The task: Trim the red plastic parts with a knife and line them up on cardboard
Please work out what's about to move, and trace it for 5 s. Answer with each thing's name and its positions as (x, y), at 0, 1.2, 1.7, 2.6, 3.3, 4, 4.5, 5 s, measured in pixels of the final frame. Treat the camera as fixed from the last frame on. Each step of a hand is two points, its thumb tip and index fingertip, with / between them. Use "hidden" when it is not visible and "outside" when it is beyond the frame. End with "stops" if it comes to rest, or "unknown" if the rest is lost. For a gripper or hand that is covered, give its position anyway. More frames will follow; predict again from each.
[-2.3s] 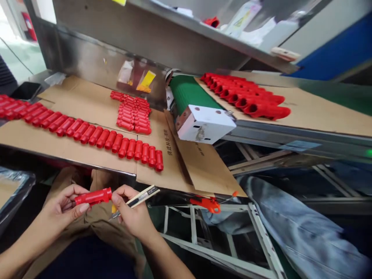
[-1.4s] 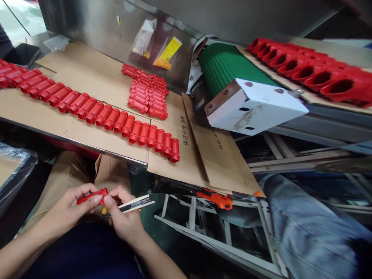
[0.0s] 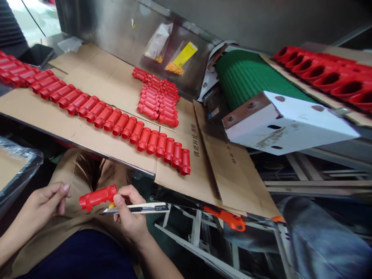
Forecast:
red plastic tube part: (98, 198) (97, 188) (93, 190) (90, 194) (91, 196) (95, 193) (95, 196) (79, 191)
cream utility knife: (138, 208) (133, 205) (131, 210) (127, 226) (131, 226) (138, 226) (139, 247) (118, 228)
left hand: (73, 190)/(70, 199) (93, 193)/(83, 184) (90, 190)/(81, 179) (95, 189)/(86, 185) (89, 187)/(87, 189) (78, 192)/(82, 176) (97, 193)/(94, 180) (84, 184)/(80, 184)
right hand: (115, 194)/(113, 202) (109, 191)/(111, 195) (103, 196)/(105, 199) (100, 205)/(99, 212) (102, 204)/(102, 212) (108, 203)/(109, 211) (105, 213)/(104, 218) (90, 205)/(87, 212)

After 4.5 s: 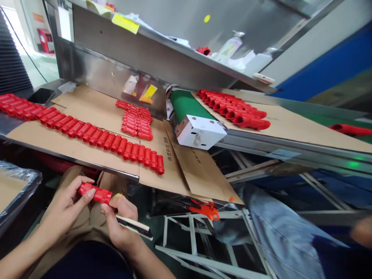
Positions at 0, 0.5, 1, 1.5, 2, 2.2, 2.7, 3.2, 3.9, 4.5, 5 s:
red plastic tube part: (96, 194) (81, 195) (83, 194) (103, 198) hidden hidden hidden hidden hidden (309, 132) (280, 138)
cream utility knife: (131, 226) (115, 220) (115, 208) (139, 217) hidden hidden hidden hidden hidden hidden hidden
white tissue: hidden hidden hidden hidden (202, 42) (202, 42) (198, 40) (227, 45) (220, 47) stops
left hand: (98, 190)/(94, 183) (85, 189)/(80, 192) (71, 183)/(77, 193) unknown
right hand: (104, 204)/(103, 211) (91, 205)/(88, 212) (91, 199)/(94, 207) (123, 201)/(124, 205) outside outside outside outside outside outside outside

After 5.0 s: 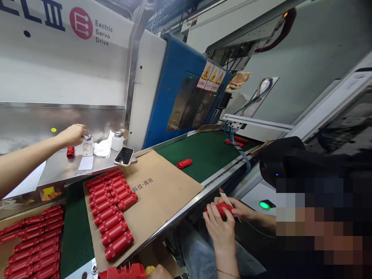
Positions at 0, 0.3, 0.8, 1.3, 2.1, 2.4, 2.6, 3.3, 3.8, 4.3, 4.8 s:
red plastic tube part: (123, 273) (117, 271) (108, 275) (82, 275) outside outside outside outside hidden hidden hidden
white tissue: (86, 135) (86, 136) (84, 133) (58, 217) outside (50, 258) (50, 230) (50, 167) hidden hidden hidden
left hand: (89, 141)/(90, 135) (89, 141)/(90, 136) (89, 136)/(88, 131) (46, 223)/(68, 207) outside/(76, 278) (39, 270)/(61, 238) unknown
right hand: (197, 209)/(201, 214) (220, 217)/(196, 214) (173, 226)/(189, 232) outside outside outside outside outside unknown

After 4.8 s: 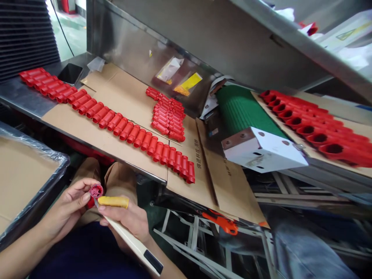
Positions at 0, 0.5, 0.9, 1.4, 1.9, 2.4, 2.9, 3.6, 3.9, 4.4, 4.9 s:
red plastic tube part: (95, 194) (89, 186) (97, 185) (105, 178) (101, 177) (104, 182) (108, 187) (106, 178) stops
cream utility knife: (131, 239) (127, 211) (165, 187) (139, 205) (151, 216) (147, 225) (148, 226) (158, 221) (150, 217) (150, 216) (152, 219)
left hand: (91, 192)/(97, 186) (87, 181)/(95, 177) (96, 180)/(103, 176) (102, 171)/(97, 158) (103, 168)/(102, 161) unknown
right hand: (101, 221)/(96, 209) (99, 202)/(96, 197) (138, 189)/(132, 186) (115, 191)/(111, 192) (121, 205)/(118, 193) (113, 217)/(108, 201) (116, 216)/(109, 207) (125, 219)/(120, 214) (127, 196)/(125, 186) (128, 197)/(125, 186) (128, 199)/(126, 189)

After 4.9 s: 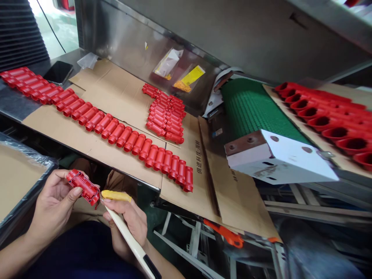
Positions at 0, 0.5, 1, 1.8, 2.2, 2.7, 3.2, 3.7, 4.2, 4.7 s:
red plastic tube part: (84, 188) (86, 188) (86, 187) (87, 189) (90, 189) (92, 192) (93, 193) (93, 193) (95, 197) (84, 206)
cream utility knife: (131, 240) (136, 228) (126, 221) (133, 234) (143, 226) (130, 232) (130, 237) (132, 235) (157, 218) (130, 193)
left hand: (82, 184)/(76, 179) (87, 184)/(80, 176) (86, 187)/(79, 177) (86, 184)/(81, 178) (87, 185)/(83, 181) (96, 194)/(92, 189) (94, 195)/(90, 191) (95, 196)/(90, 191) (93, 192)/(88, 179) (90, 187)/(99, 182)
right hand: (107, 214)/(104, 203) (108, 207)/(104, 202) (118, 227)/(110, 226) (106, 211)/(102, 203) (119, 202)/(117, 195) (105, 207)/(101, 198) (108, 210)/(103, 199) (107, 210)/(103, 199) (128, 202)/(121, 194) (108, 188)/(108, 193)

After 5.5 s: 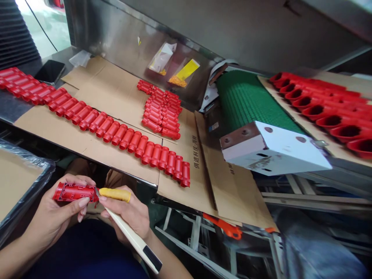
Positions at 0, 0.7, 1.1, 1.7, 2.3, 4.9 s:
red plastic tube part: (76, 193) (75, 194) (81, 188) (76, 197) (80, 191) (211, 179)
cream utility knife: (131, 236) (131, 232) (131, 247) (127, 238) (138, 232) (192, 202)
left hand: (87, 196)/(84, 187) (87, 196)/(82, 187) (88, 187)/(85, 195) (89, 197)/(83, 189) (91, 194)/(88, 186) (133, 140)/(135, 134)
right hand: (103, 212)/(98, 198) (104, 208)/(99, 200) (99, 227)/(92, 222) (103, 209)/(101, 196) (117, 199)/(112, 188) (168, 187)/(165, 180)

